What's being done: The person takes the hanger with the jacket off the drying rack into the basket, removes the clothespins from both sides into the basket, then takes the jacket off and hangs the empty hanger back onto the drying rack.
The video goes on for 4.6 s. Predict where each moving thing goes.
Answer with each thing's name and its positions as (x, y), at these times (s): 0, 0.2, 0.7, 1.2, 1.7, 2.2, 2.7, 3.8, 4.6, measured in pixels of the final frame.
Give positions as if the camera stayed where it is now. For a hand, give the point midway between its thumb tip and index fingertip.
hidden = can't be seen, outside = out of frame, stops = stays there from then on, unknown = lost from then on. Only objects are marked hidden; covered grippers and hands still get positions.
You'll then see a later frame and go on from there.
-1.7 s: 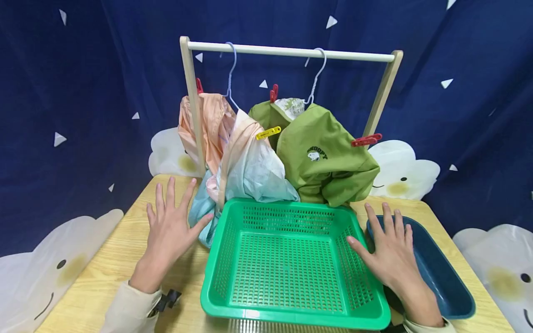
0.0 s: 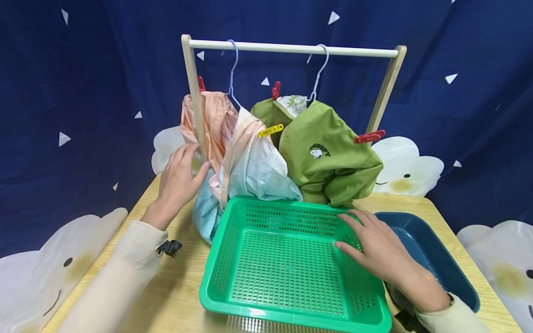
left hand: (207, 154) (206, 150) (203, 137) (200, 123) (206, 126) (205, 130) stops
right hand: (340, 229) (339, 226) (332, 216) (325, 208) (315, 196) (300, 184) (288, 171) (270, 152) (270, 165)

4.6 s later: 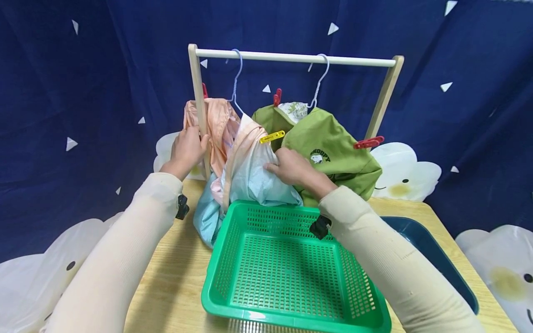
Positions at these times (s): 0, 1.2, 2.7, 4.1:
pink and light blue jacket: (239, 165) (244, 162) (253, 165) (265, 182)
blue hanger: (235, 96) (246, 91) (261, 102) (296, 164)
yellow clothespin: (272, 137) (286, 130) (317, 144) (353, 197)
red clothespin: (205, 91) (210, 86) (215, 94) (239, 149)
right hand: (272, 169) (288, 167) (321, 173) (345, 206)

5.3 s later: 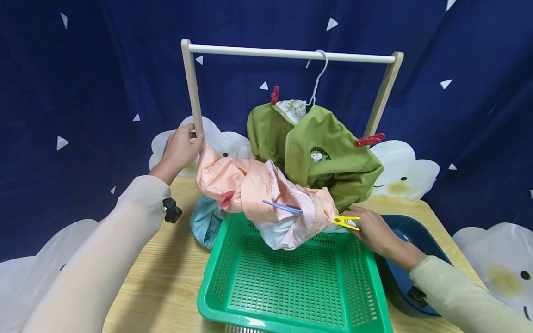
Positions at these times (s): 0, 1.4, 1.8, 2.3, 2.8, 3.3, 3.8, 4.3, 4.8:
pink and light blue jacket: (262, 197) (271, 198) (273, 197) (274, 197) (271, 201) stops
blue hanger: (282, 207) (293, 200) (301, 187) (300, 184) (288, 184) stops
yellow clothespin: (346, 222) (354, 218) (359, 210) (359, 201) (349, 201) (346, 205) stops
red clothespin: (226, 199) (233, 188) (240, 182) (239, 186) (233, 193) (235, 196) stops
left hand: (203, 131) (230, 187) (234, 187) (235, 192) (230, 207) (233, 207) stops
right hand: (342, 223) (349, 221) (358, 225) (350, 208) (349, 216) (350, 223) (348, 223) (351, 203) (350, 204)

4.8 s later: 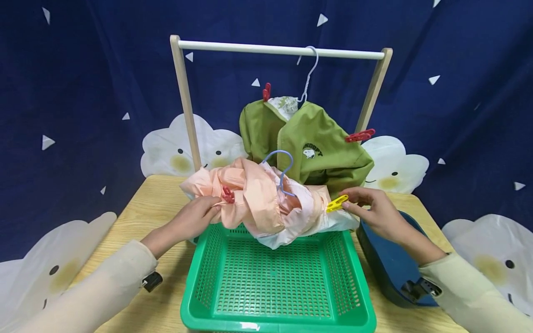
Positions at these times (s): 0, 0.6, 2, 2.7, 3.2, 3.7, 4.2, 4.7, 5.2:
yellow clothespin: (337, 203) (338, 202) (386, 200) (381, 211) (375, 222) (374, 225) (374, 229) stops
right hand: (342, 200) (345, 199) (393, 200) (388, 209) (382, 220) (380, 225) stops

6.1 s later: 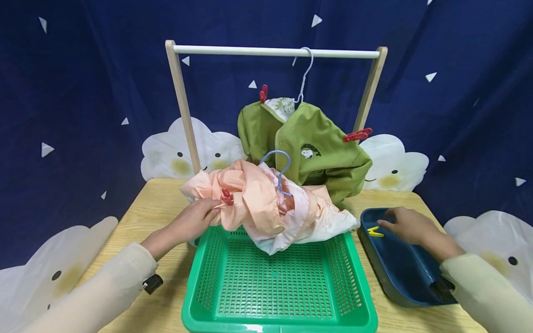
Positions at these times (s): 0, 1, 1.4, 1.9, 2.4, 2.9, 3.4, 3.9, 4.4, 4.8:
right hand: (384, 220) (372, 216) (362, 216) (346, 225) (329, 227) (307, 228) (285, 224) (267, 220) (247, 211) (232, 204)

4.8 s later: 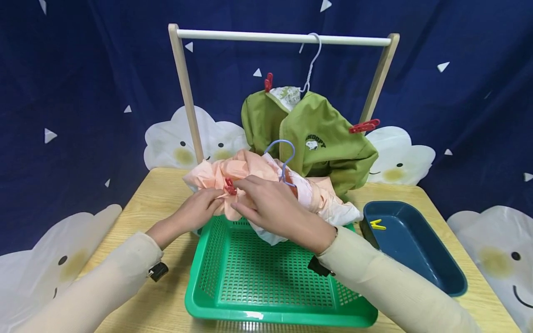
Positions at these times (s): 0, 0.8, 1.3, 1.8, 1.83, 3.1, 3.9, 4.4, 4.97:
red clothespin: (230, 187) (230, 186) (229, 184) (229, 183) (229, 183) (229, 188) (250, 202) (266, 208) (279, 211)
right hand: (236, 194) (229, 186) (231, 189) (235, 190) (235, 190) (227, 189) (249, 206) (265, 211) (278, 214)

